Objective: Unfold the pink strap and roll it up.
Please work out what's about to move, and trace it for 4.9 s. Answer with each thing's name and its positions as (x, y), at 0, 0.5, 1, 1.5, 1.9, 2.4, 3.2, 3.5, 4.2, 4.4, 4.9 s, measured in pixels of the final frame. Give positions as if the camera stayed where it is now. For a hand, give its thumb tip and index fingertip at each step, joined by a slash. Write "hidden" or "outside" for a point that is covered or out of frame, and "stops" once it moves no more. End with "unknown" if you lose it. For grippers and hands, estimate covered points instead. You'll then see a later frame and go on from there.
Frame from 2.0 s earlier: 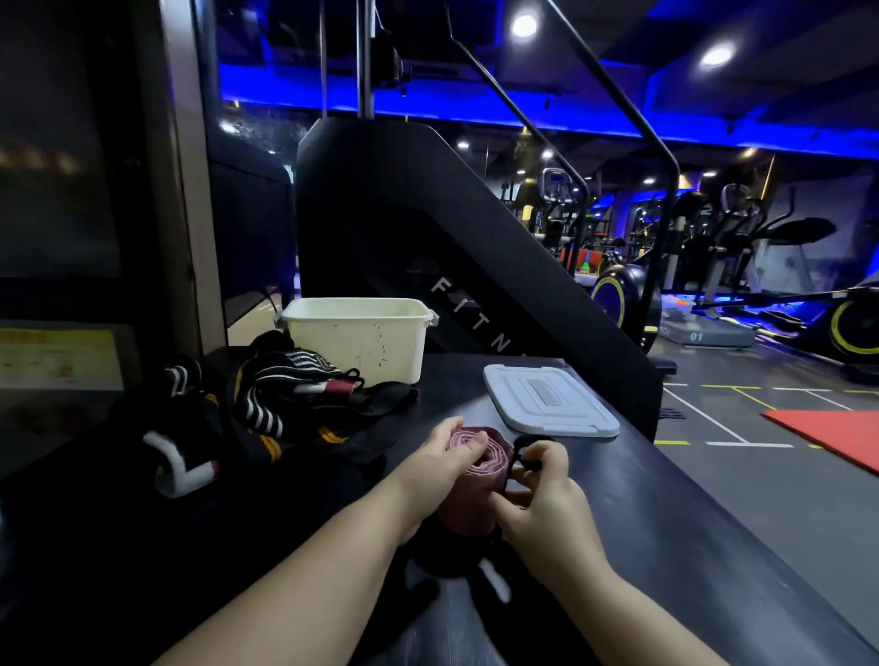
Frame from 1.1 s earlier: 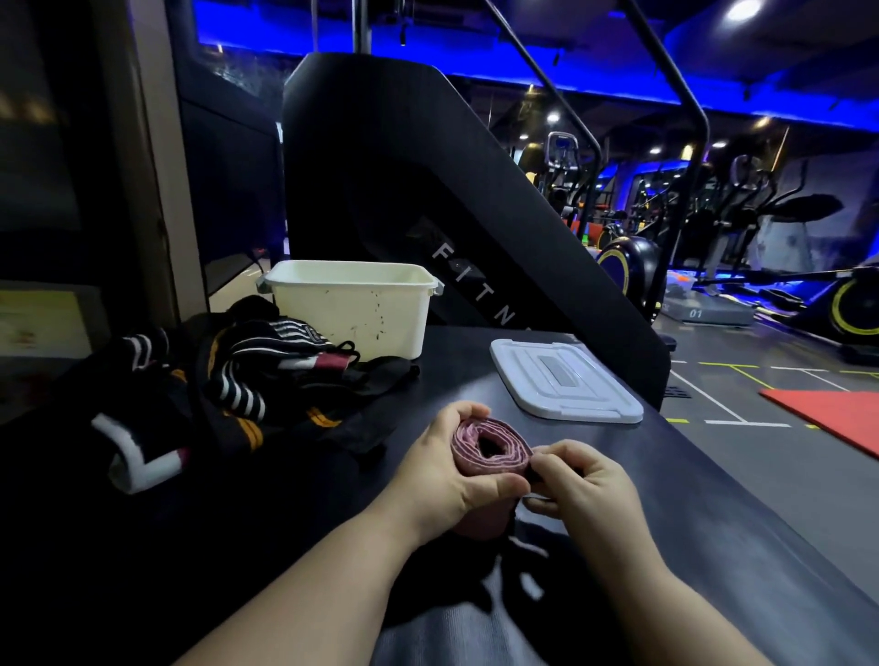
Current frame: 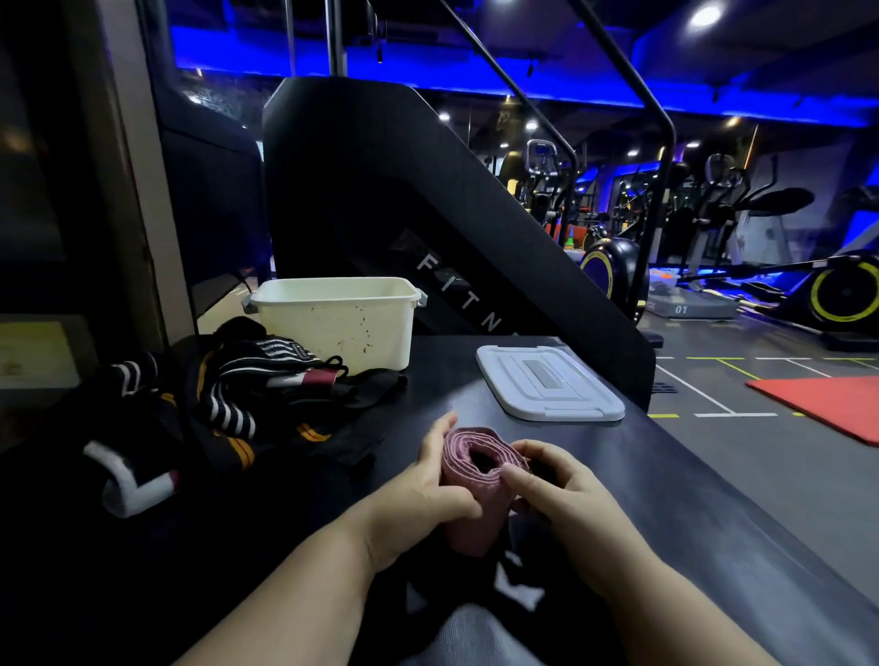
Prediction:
rolled pink strap with black loops: (479, 488) (483, 508) (483, 505) (470, 491) (470, 492) (474, 498) (471, 488) (477, 487) (472, 469) (472, 473) (471, 490)
left hand: (486, 515)/(460, 409) (480, 557)/(486, 459) (489, 553)/(476, 449) (487, 528)/(470, 426) (485, 534)/(471, 428) (480, 546)/(473, 437) (491, 533)/(468, 440) (483, 548)/(479, 448) (499, 512)/(462, 430) (498, 533)/(462, 417) (478, 504)/(469, 451)
right hand: (503, 476)/(497, 454) (514, 471)/(522, 471) (533, 444)/(525, 457) (527, 458)/(532, 479) (495, 484)/(494, 482) (503, 472)/(504, 485) (487, 483)/(505, 491) (498, 480)/(503, 479) (482, 480)/(499, 481) (486, 480)/(501, 485) (493, 482)/(507, 486)

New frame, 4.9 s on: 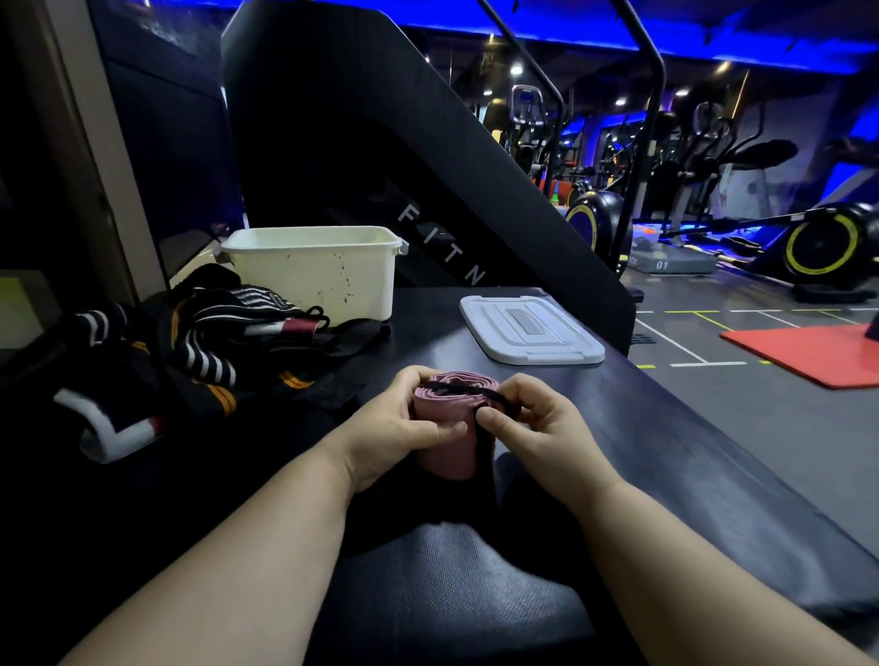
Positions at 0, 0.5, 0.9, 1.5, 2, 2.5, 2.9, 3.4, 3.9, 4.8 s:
left hand: (462, 436)/(453, 389) (474, 426)/(448, 377) (462, 414)/(458, 377) (464, 417)/(452, 373) (465, 406)/(447, 373) (465, 401)/(446, 373) (456, 416)/(458, 379) (467, 404)/(458, 375) (465, 404)/(447, 370) (461, 403)/(459, 371)
right hand: (476, 415)/(490, 418) (480, 417)/(491, 411) (477, 414)/(483, 406) (473, 427)/(480, 403) (476, 428)/(481, 408) (471, 427)/(474, 405) (479, 418)/(491, 401) (464, 422)/(479, 393) (491, 418)/(477, 405) (488, 403)/(486, 361)

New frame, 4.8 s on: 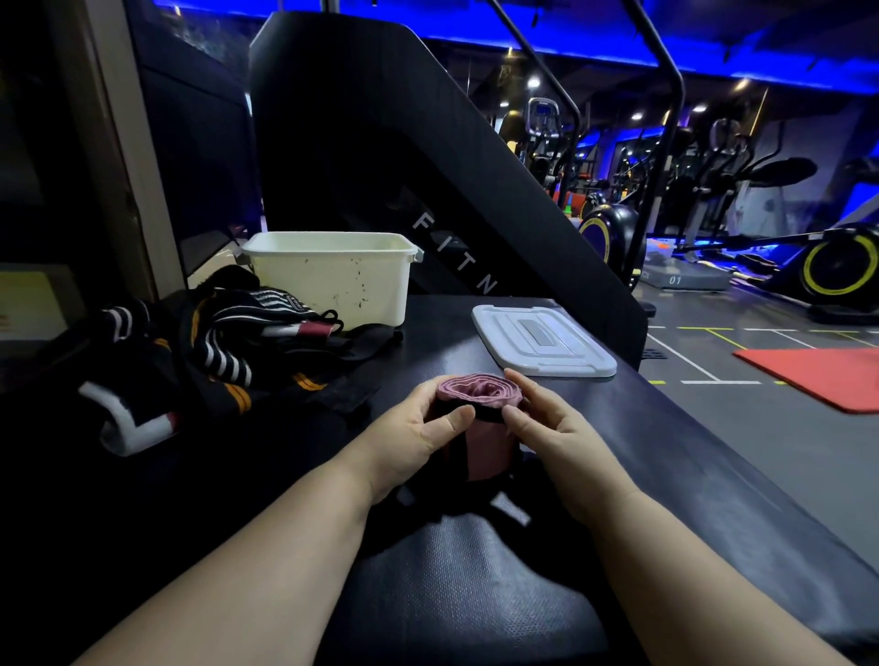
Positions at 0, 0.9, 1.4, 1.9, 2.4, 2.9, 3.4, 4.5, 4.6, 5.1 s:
rolled pink strap with black loops: (479, 427) (480, 428) (478, 405) (490, 423) (496, 432) (482, 447) (488, 451) (496, 440) (498, 442) (489, 438)
left hand: (475, 412)/(473, 380) (459, 372)/(449, 423) (459, 361)/(465, 378) (470, 413)/(441, 380) (454, 383)/(441, 349) (477, 387)/(470, 377) (426, 371)/(442, 366) (466, 438)/(448, 419) (479, 443)/(449, 420) (469, 444)/(460, 408)
right hand: (501, 413)/(501, 371) (492, 409)/(488, 390) (498, 425)/(493, 389) (501, 431)/(525, 402) (499, 461)/(511, 378) (490, 482)/(481, 393) (498, 480)/(492, 366) (487, 470)/(506, 377) (486, 475)/(507, 378) (497, 467)/(491, 401)

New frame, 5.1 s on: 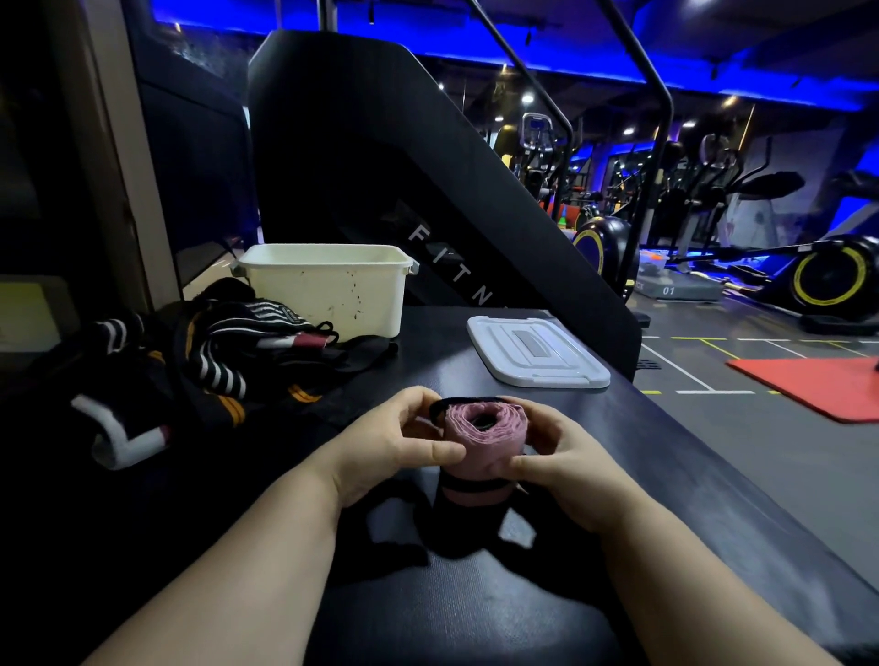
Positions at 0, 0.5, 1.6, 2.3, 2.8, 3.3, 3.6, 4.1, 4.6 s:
left hand: (462, 456)/(454, 419) (465, 451)/(457, 419) (474, 439)/(457, 424) (465, 425)/(439, 429) (470, 425)/(457, 420) (467, 430)/(456, 421) (464, 429)/(453, 421) (479, 428)/(469, 416) (465, 447)/(468, 429)
right hand: (491, 479)/(485, 412) (496, 478)/(491, 423) (474, 454)/(498, 411) (474, 442)/(480, 400) (471, 430)/(487, 396) (477, 427)/(491, 397) (471, 426)/(490, 396) stops

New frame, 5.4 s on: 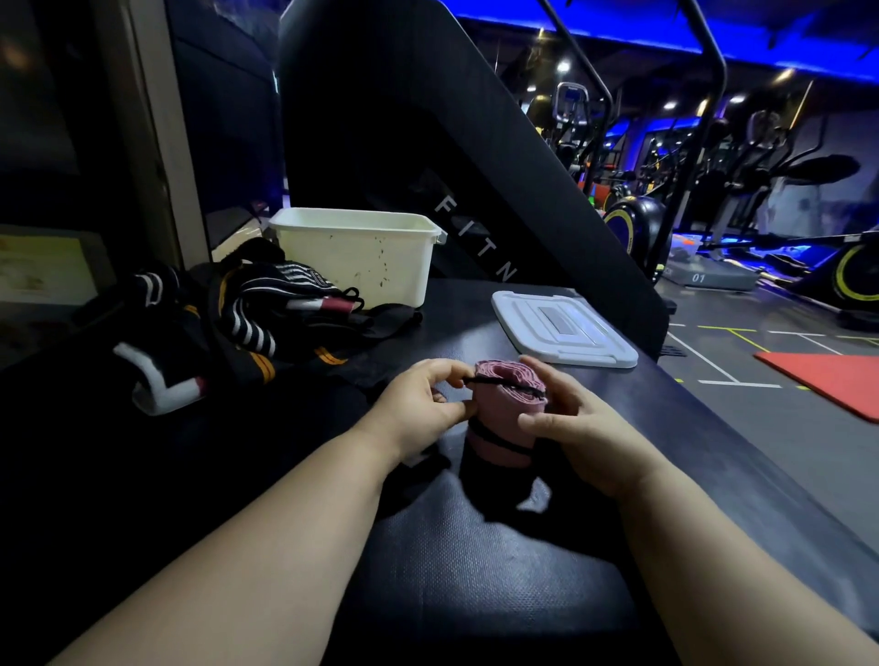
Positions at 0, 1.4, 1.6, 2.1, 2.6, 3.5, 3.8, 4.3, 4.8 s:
left hand: (475, 404)/(479, 378) (513, 403)/(498, 390) (506, 405)/(497, 390) (490, 403)/(490, 388) (505, 409)/(494, 387) (483, 404)/(484, 377) (473, 403)/(489, 380) (506, 412)/(505, 380) (492, 407)/(500, 366)
right hand: (519, 431)/(506, 363) (508, 398)/(519, 376) (506, 397)/(517, 377) (503, 406)/(512, 372) (499, 398)/(514, 376) (515, 403)/(513, 377) (503, 396)/(516, 374) (517, 387)/(527, 377) (518, 393)/(519, 369)

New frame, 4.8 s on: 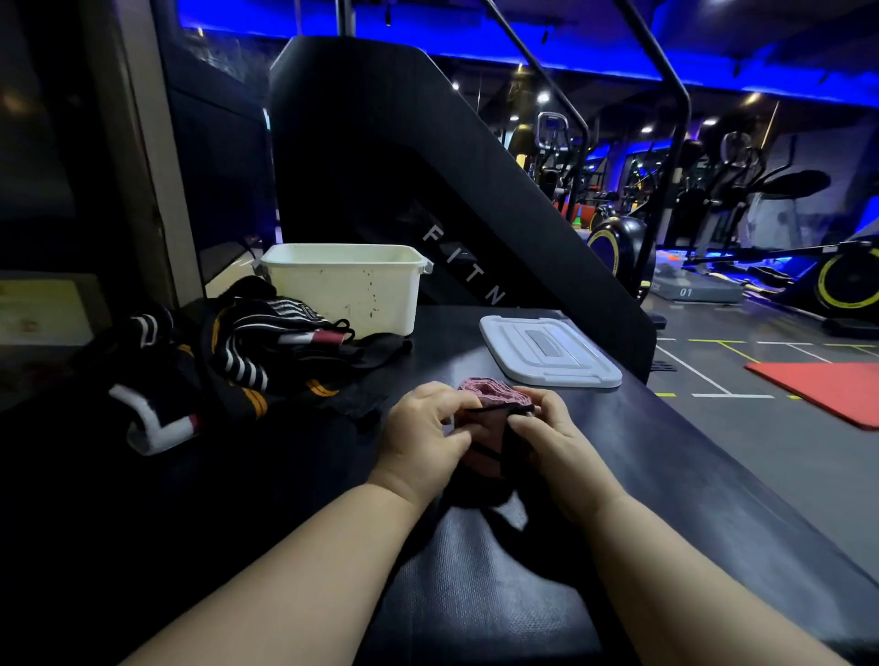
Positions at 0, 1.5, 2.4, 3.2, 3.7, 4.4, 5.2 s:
rolled pink strap with black loops: (490, 426) (491, 441) (489, 444) (489, 444) (490, 443) (489, 443) (587, 438)
left hand: (478, 433)/(483, 392) (504, 443)/(492, 396) (491, 456)/(491, 404) (493, 450)/(489, 401) (493, 465)/(487, 398) (475, 460)/(478, 402) (571, 460)/(587, 401)
right hand: (501, 418)/(502, 394) (495, 450)/(497, 398) (488, 482)/(494, 409) (490, 475)/(494, 414) (494, 485)/(493, 405) (498, 475)/(496, 411) (597, 477)/(606, 410)

